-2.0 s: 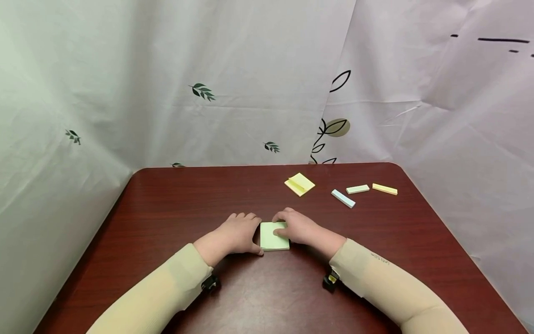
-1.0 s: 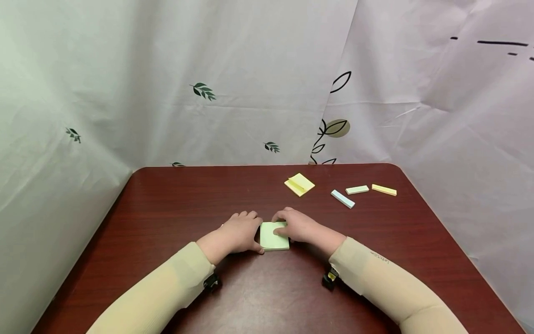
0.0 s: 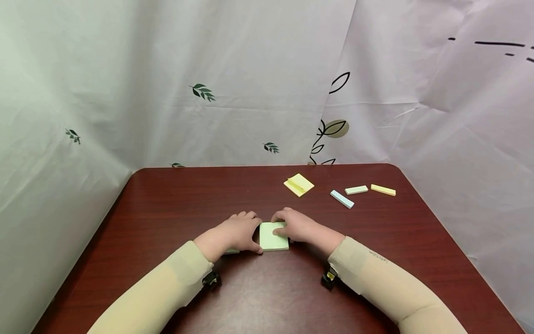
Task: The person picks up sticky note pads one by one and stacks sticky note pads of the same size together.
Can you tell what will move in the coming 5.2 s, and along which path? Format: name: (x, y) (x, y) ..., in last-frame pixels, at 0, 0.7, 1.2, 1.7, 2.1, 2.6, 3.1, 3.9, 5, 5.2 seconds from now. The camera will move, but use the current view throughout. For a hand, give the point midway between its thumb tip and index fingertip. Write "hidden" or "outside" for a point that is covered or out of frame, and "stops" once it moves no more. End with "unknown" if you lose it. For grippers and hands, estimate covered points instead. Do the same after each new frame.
right hand: (269, 231) (269, 231) (273, 226) (293, 213) (303, 211) (303, 210) (301, 202) (302, 186) (302, 184) (304, 181)

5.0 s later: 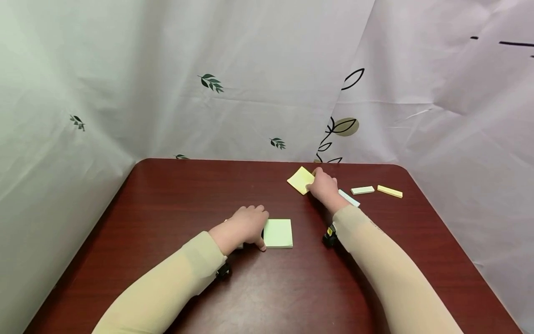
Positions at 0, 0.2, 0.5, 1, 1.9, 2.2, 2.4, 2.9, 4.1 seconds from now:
yellow square sticky note pad: (303, 181) (303, 181) (305, 178) (308, 184) (312, 219) (313, 228) (312, 231) stops
right hand: (308, 181) (309, 179) (311, 173) (312, 178) (315, 211) (314, 221) (313, 225) (313, 228) (313, 223)

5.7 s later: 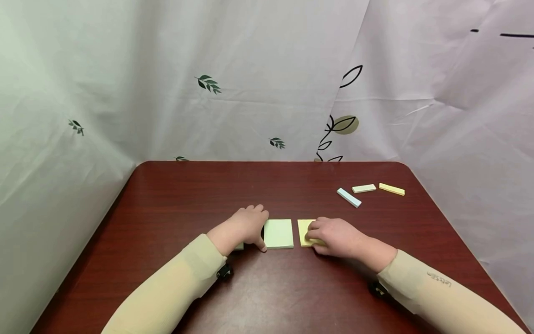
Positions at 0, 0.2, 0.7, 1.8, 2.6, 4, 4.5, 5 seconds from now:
yellow square sticky note pad: (313, 233) (313, 233) (313, 233) (313, 233) (313, 232) (314, 223) (295, 228) (287, 232)
right hand: (309, 245) (309, 245) (310, 246) (308, 231) (315, 229) (320, 215) (300, 220) (287, 227)

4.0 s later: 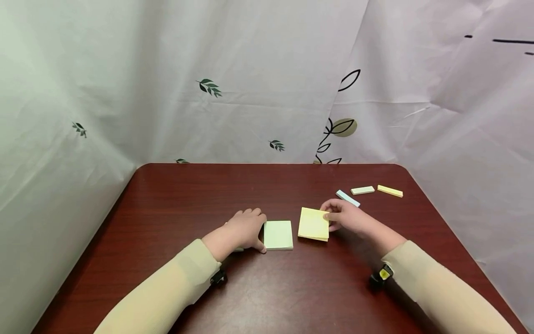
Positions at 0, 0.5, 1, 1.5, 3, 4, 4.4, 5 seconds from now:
yellow square sticky note pad: (314, 225) (295, 229) (287, 233) (283, 233) (279, 234) stops
right hand: (319, 216) (299, 222) (287, 228) (283, 228) (277, 228) (276, 227) (276, 227) (282, 221)

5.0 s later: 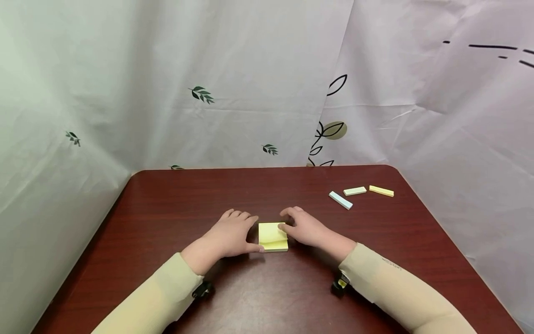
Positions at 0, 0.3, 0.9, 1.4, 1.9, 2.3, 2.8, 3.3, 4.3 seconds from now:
narrow blue sticky note pad: (340, 200) (340, 200) (340, 200) (340, 200) (340, 200) (340, 199) (339, 200) (337, 205) (320, 231)
left hand: (256, 235) (250, 222) (232, 224) unknown
right hand: (276, 223) (293, 216) (324, 219) (329, 215) (336, 201) (336, 200) (337, 200) (333, 202) (315, 229)

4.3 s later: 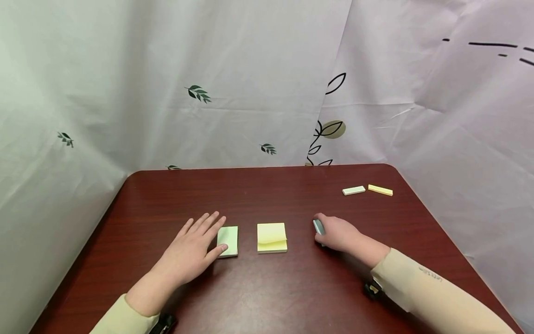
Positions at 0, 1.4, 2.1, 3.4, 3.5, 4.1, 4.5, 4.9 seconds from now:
right hand: (315, 229) (311, 229) (317, 240) (316, 245) (316, 245) (316, 245) (314, 243) (318, 233)

